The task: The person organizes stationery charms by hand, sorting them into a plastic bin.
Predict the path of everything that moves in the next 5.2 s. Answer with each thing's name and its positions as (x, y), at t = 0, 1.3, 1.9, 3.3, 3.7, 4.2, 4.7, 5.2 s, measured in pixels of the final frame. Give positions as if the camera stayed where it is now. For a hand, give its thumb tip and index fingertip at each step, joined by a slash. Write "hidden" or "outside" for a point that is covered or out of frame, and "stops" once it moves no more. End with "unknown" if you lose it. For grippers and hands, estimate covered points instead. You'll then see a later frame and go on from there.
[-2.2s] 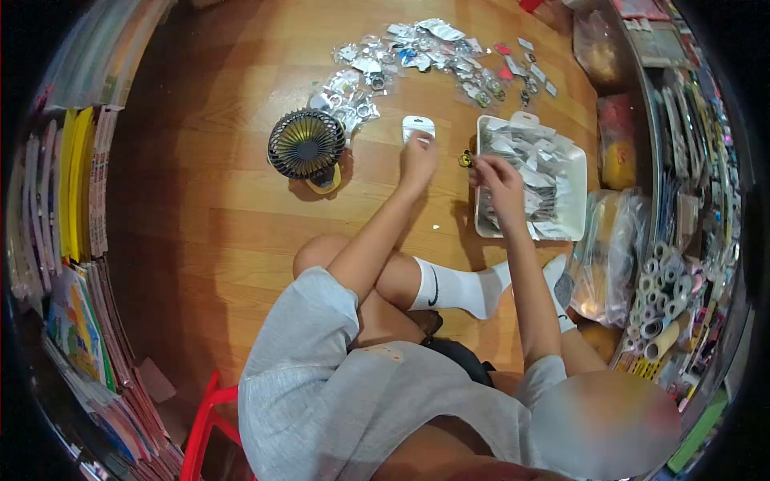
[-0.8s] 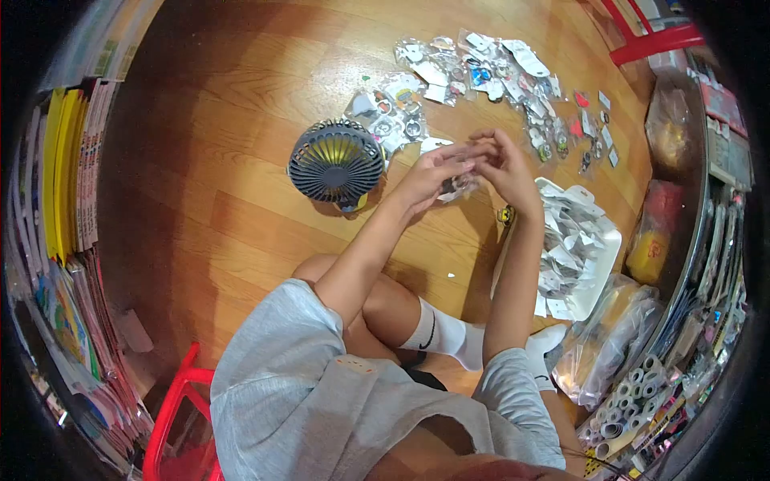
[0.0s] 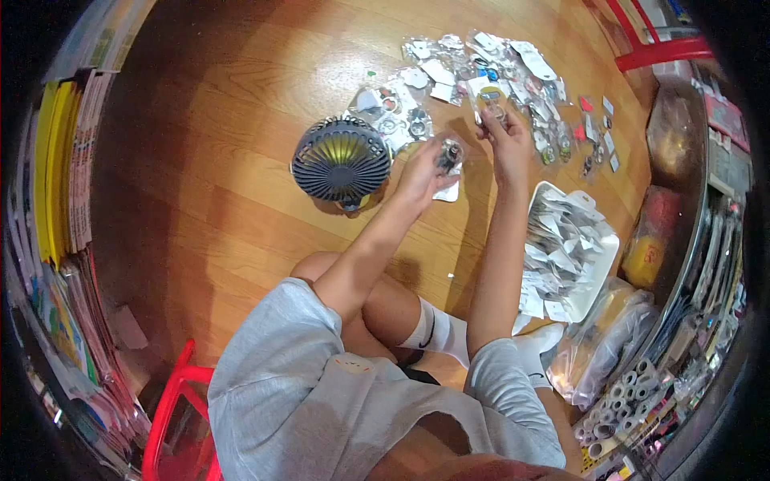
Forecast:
white zip pouch with hang hole: (448, 180) (448, 180) (448, 180) (450, 154) (453, 154) stops
bunch of clear charm packets with white headers: (448, 158) (489, 170) (495, 184) (458, 183) (463, 162) (447, 158) (419, 143) (472, 172)
left hand: (439, 142)/(449, 133) (482, 170)/(486, 158) (500, 191)/(497, 158) (467, 160)/(474, 159) (462, 153)/(472, 136) (456, 148)/(455, 135) (420, 130)/(427, 131) (479, 156)/(485, 158)
right hand: (480, 114)/(482, 112) (491, 187)/(508, 170) (493, 193)/(500, 195) (508, 142)/(509, 146) (483, 190)/(479, 195) (489, 107)/(494, 111) (475, 92)/(473, 94) (507, 233)/(501, 216)

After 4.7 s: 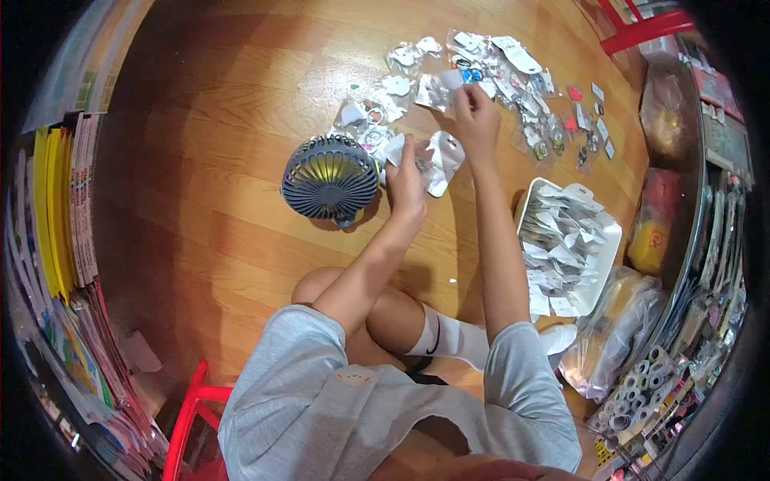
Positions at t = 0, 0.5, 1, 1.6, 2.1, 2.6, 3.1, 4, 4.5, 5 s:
bunch of clear charm packets with white headers: (407, 153) (462, 177) (478, 218) (431, 163) (431, 165) (427, 165) (423, 161) (446, 166) (456, 176) (471, 201)
clear packet with white hexagonal charm: (430, 93) (430, 93) (430, 93) (430, 93) (430, 93) (430, 93) (460, 107) (452, 172) (463, 190) (465, 206)
left hand: (407, 140)/(414, 139) (467, 161)/(474, 161) (495, 221)/(503, 205) (435, 154)/(437, 143) (429, 138)/(441, 140) (433, 152)/(434, 139) (430, 149)/(424, 132) (454, 155)/(458, 128) (465, 169)/(469, 131) (474, 169)/(490, 161)
right hand: (457, 96)/(456, 97) (501, 236)/(493, 219) (505, 214)/(506, 198) (468, 114)/(478, 101) (479, 165)/(481, 148) (464, 113)/(460, 115) (482, 110)/(480, 106) (507, 168)/(503, 162) (491, 183)/(490, 181) (503, 207)/(505, 204)

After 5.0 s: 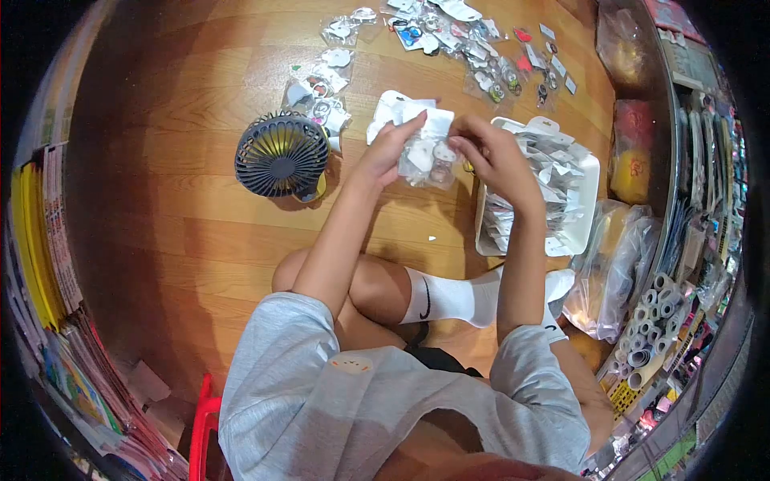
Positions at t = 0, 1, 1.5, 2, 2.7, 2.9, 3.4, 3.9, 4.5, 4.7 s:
bunch of clear charm packets with white headers: (425, 144) (395, 143) (408, 127) (407, 128) (398, 122) (399, 124) (425, 134) (485, 193) (587, 236) (590, 226)
left hand: (422, 113)/(438, 104) (418, 130)/(416, 117) (408, 112)/(406, 95) (420, 119)/(409, 96) (408, 117)/(400, 97) (410, 120)/(402, 101) (438, 127)/(433, 103) (494, 202)/(492, 166) (584, 253)/(577, 229) (590, 227)/(581, 211)
right hand: (457, 142)/(460, 138) (361, 75)/(356, 65) (453, 113)/(445, 118) (438, 119)/(438, 118) (476, 88)/(486, 75) (443, 123)/(441, 101) (441, 162)/(448, 129) (525, 213)/(529, 191) (593, 255)/(591, 231) (617, 230)/(602, 207)

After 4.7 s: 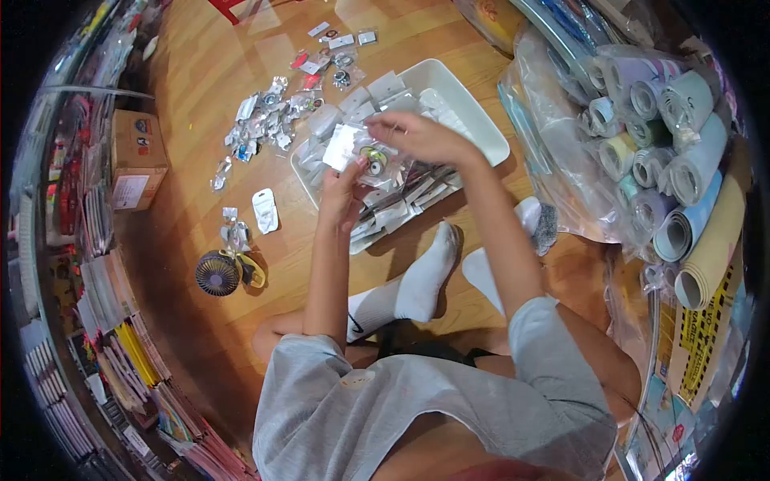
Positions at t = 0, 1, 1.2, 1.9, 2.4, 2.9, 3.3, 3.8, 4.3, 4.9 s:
bunch of clear charm packets with white headers: (365, 156) (377, 110) (384, 95) (391, 98) (309, 95) (321, 82) (369, 70) (389, 93) (394, 98) (394, 97)
left hand: (360, 158)/(363, 149) (387, 113)/(365, 102) (410, 104)/(380, 84) (417, 113)/(393, 93) (310, 91)/(313, 86) (332, 85)/(310, 80) (388, 80)/(366, 61) (381, 107)/(373, 89) (379, 114)/(383, 99) (376, 111)/(376, 89)
right hand: (376, 127)/(371, 122) (426, 149)/(425, 125) (428, 151)/(427, 131) (433, 152)/(429, 131) (397, 84)/(404, 71) (398, 102)/(402, 83) (403, 120)/(401, 103) (409, 124)/(404, 104) (414, 102)/(407, 101) (431, 72)/(403, 83)

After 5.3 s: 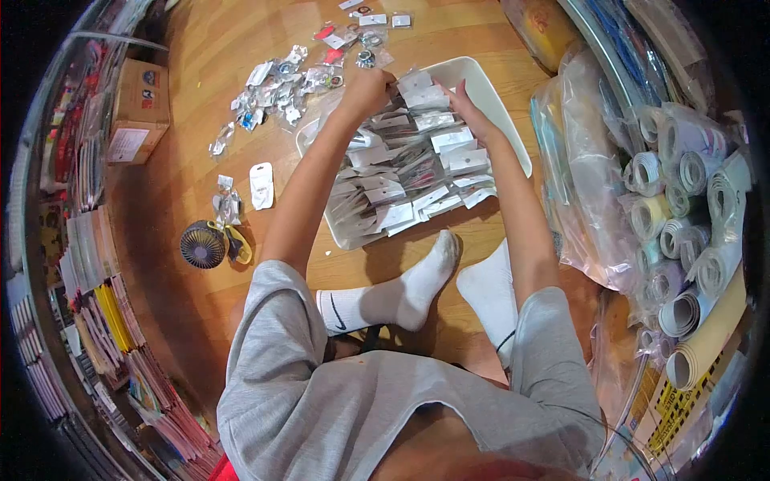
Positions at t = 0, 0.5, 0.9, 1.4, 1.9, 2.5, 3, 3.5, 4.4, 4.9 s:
white zip pouch with hang hole: (261, 186) (261, 186) (261, 186) (261, 186) (261, 186) (261, 180) (246, 178) (245, 179) (236, 182) (245, 183)
bunch of clear charm packets with white headers: (419, 90) (418, 88) (418, 86) (411, 74) (411, 74) hidden hidden hidden hidden hidden
clear packet with white round ring charm: hidden hidden hidden hidden hidden (255, 135) (236, 162) (212, 180) (167, 218) (167, 218)
left hand: (386, 90)/(391, 86) (394, 87)/(394, 67) (384, 94)/(385, 76) (290, 215)/(280, 203) (275, 197)/(276, 187) (258, 184)/(264, 185) (241, 181)/(248, 175) (239, 177)/(243, 173) (231, 180)/(232, 175) (239, 181)/(242, 173)
right hand: (461, 81)/(434, 87) (456, 77)/(433, 80) (466, 77)/(438, 81) (490, 98)/(453, 94) (508, 89)/(478, 92) (261, 127)/(272, 119) (253, 150)/(258, 149) (256, 142)/(264, 139) (252, 143)/(259, 137) (269, 169)/(279, 165)

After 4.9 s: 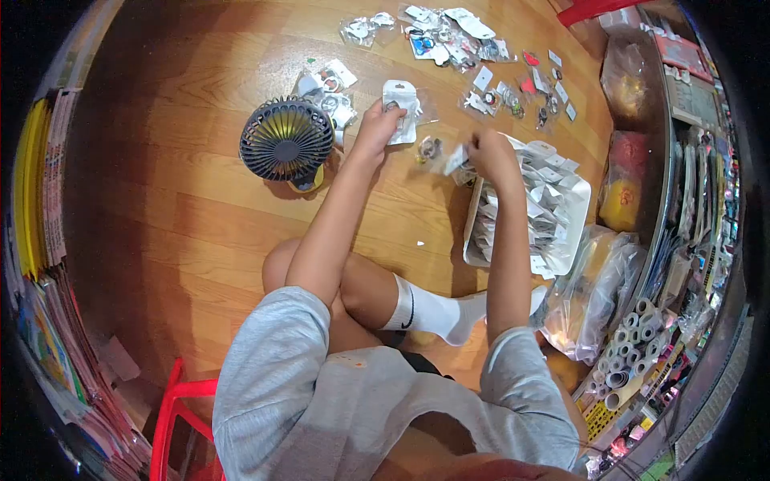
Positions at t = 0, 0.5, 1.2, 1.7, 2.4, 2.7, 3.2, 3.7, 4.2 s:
white zip pouch with hang hole: (399, 112) (399, 114) (451, 180) (431, 135) (438, 136) (384, 106) (381, 113) (400, 107) (394, 110)
clear packet with white round ring charm: (423, 107) (423, 107) (423, 107) (423, 107) (423, 107) (422, 106) (380, 96) hidden hidden
clear packet with yellow and black charm: (436, 155) (448, 151) (434, 186) (417, 154) hidden hidden hidden hidden hidden
clear packet with blue and white charm: hidden hidden hidden (476, 137) (437, 153) (394, 126) (393, 125) hidden hidden
clear packet with silver ring charm: hidden hidden hidden hidden hidden (478, 106) (451, 111) (409, 127) (403, 122)
left hand: (405, 109)/(405, 99) (404, 112)/(405, 103) (454, 154)/(460, 153) (437, 135)/(437, 126) (439, 120)/(445, 121) (406, 106)/(398, 98) (393, 101)/(376, 94) (413, 102)/(403, 94) (406, 103)/(395, 95)
right hand: (466, 143)/(471, 146) (478, 136)/(485, 139) (463, 145)/(465, 138) (489, 123)/(482, 120) (450, 138)/(450, 140) (456, 118)/(464, 116) (432, 122)/(443, 116) (419, 132)/(420, 114) (479, 93)/(481, 97)

